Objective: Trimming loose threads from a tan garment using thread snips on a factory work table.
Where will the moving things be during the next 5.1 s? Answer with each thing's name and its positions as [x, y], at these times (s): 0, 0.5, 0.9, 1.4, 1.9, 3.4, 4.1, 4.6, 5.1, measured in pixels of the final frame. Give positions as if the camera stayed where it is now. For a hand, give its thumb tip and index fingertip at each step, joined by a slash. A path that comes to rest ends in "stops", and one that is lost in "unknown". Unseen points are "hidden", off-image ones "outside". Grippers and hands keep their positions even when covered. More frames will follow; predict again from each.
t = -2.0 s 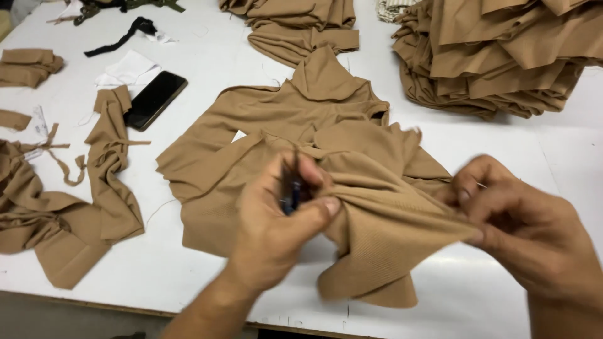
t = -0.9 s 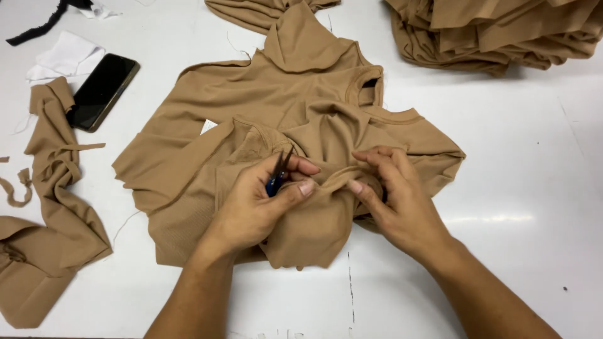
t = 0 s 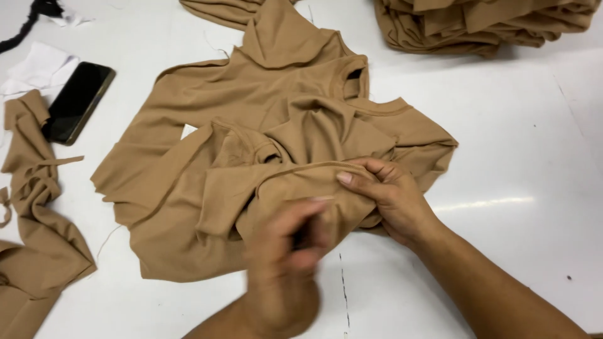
tan ribbed shirt: [297, 184] [288, 179] [292, 174] [291, 175] [293, 175] [290, 174] [292, 175] [294, 170] [303, 168]
blue-handled thread snips: [306, 235] [328, 196] [333, 181] [335, 181] [335, 183] [331, 184] [331, 186] [327, 185] [326, 189]
left hand: [321, 243]/[323, 205] [340, 196]/[333, 162] [339, 194]/[327, 160] [340, 195]/[329, 162] [340, 195]/[328, 162] [337, 196]/[323, 162] [343, 195]/[330, 160] [336, 194]/[321, 163] [334, 198]/[320, 164]
right hand: [341, 177]/[335, 171] [348, 172]/[336, 165] [350, 171]/[334, 172] [350, 171]/[332, 172] [351, 171]/[335, 170] [350, 172]/[332, 171] [345, 195]/[334, 180] [341, 185]/[336, 178] [338, 193]/[336, 185]

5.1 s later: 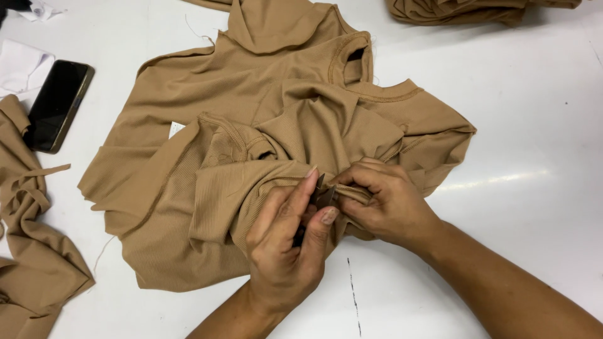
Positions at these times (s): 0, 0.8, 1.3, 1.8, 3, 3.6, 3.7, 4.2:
tan ribbed shirt: [292, 174] [301, 182] [282, 173] [308, 184] [309, 179] [295, 180] [296, 185] [256, 207]
blue-handled thread snips: [318, 202] [269, 187] [288, 202] [271, 210] [291, 208] [268, 234] [233, 233] [318, 269]
left hand: [327, 212]/[308, 174] [282, 190]/[273, 162] [310, 192]/[307, 193] [291, 194]/[292, 168] [306, 202]/[307, 210] [297, 221]/[304, 229] [271, 221]/[275, 234] [297, 277]/[326, 253]
right hand: [335, 196]/[332, 187] [339, 192]/[338, 181] [327, 204]/[326, 196] [328, 204]/[326, 192] [321, 214]/[322, 207] [344, 213]/[329, 200] [341, 229]/[322, 202] [377, 221]/[370, 209]

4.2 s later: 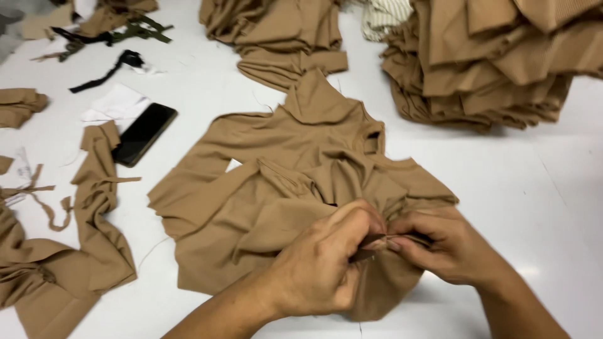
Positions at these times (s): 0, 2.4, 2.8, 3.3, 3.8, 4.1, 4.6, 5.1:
tan ribbed shirt: [316, 217] [242, 189] [338, 188] [314, 195] [329, 216] [320, 208] [341, 200] [321, 205]
blue-handled thread snips: [363, 252] [296, 177] [331, 209] [313, 259] [307, 189] [298, 180] [326, 220] [286, 173]
left hand: [347, 258]/[370, 241] [318, 179]/[339, 178] [306, 217]/[311, 230] [318, 256]/[299, 270] [294, 205]/[318, 175] [277, 193]/[299, 161] [322, 223]/[324, 210] [314, 166]/[277, 188]

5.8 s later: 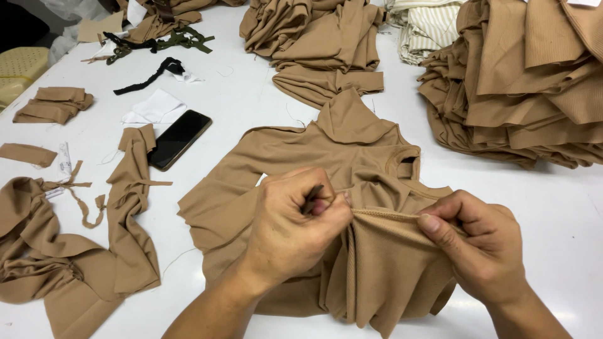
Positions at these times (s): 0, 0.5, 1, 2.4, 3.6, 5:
tan ribbed shirt: [358, 235] [368, 263] [346, 240] [365, 249] [363, 244] [366, 235]
blue-handled thread snips: [312, 199] [344, 217] [305, 185] [367, 211] [358, 213] [344, 180]
left hand: [343, 197]/[313, 218] [385, 220]/[342, 236] [344, 175]/[335, 199] [383, 222]/[369, 217] [371, 222]/[351, 227] [372, 180]/[375, 206]
right hand: [426, 219]/[430, 230] [392, 244]/[380, 244] [385, 228]/[378, 220] [447, 189]/[438, 192] [384, 227]/[376, 231] [425, 177]/[431, 164]

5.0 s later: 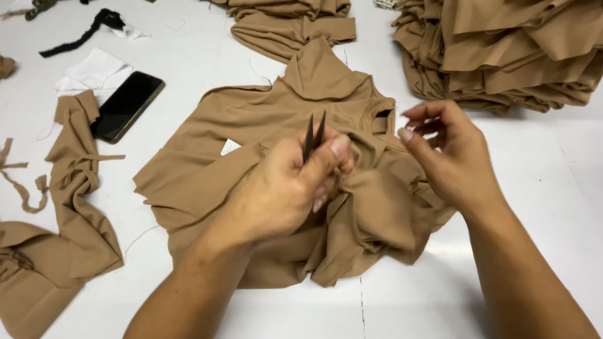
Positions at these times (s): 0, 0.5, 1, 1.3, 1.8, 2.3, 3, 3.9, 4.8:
tan ribbed shirt: [339, 202] [331, 210] [342, 210] [324, 201] [344, 216] [337, 216] [347, 213] [344, 210] [327, 211]
blue-handled thread snips: [312, 141] [312, 139] [320, 143] [241, 100] [352, 182] [325, 183] [326, 183] [299, 158] [244, 112]
left hand: [343, 140]/[348, 169] [346, 135]/[352, 168] [356, 141]/[345, 170] [277, 98]/[280, 123] [328, 196]/[339, 179] [337, 196]/[322, 201] [325, 196]/[307, 199] [302, 111]/[319, 129] [281, 91]/[299, 103]
right hand: [404, 133]/[410, 118] [333, 219]/[356, 195] [369, 211]/[364, 200] [375, 202]/[380, 206] [365, 201]/[369, 212] [378, 209]/[354, 196] [389, 205]/[386, 211] [378, 182]/[377, 192] [371, 223]/[391, 241]

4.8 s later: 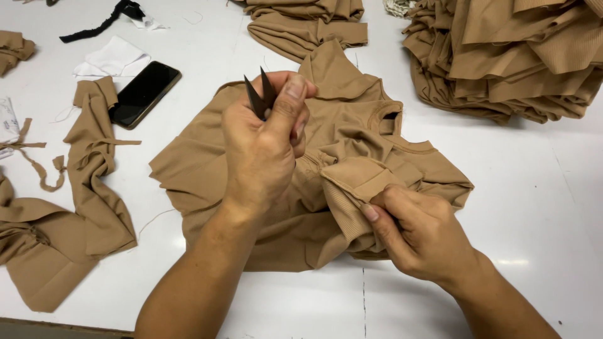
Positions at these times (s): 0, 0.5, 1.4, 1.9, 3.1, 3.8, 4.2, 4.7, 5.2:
tan ribbed shirt: [330, 198] [333, 202] [350, 221] [347, 224] [339, 197] [353, 221] [337, 204] [336, 214] [330, 211]
blue-handled thread snips: [262, 99] [293, 120] [345, 196] [354, 188] [292, 128] [351, 166] [307, 155] [297, 192] [279, 192]
left hand: [297, 81]/[311, 94] [334, 108]/[351, 112] [361, 207]/[328, 215] [351, 199]/[346, 202] [337, 142]/[304, 158] [376, 184]/[346, 187] [344, 151]/[330, 171] [294, 144]/[296, 171] [286, 144]/[279, 169]
right hand: [370, 210]/[387, 227] [350, 206]/[350, 205] [375, 216]/[366, 210] [365, 211]/[361, 196] [373, 205]/[388, 199] [374, 198]/[379, 200] [353, 193]/[356, 199] [367, 217]/[365, 213] [379, 213]/[380, 210]

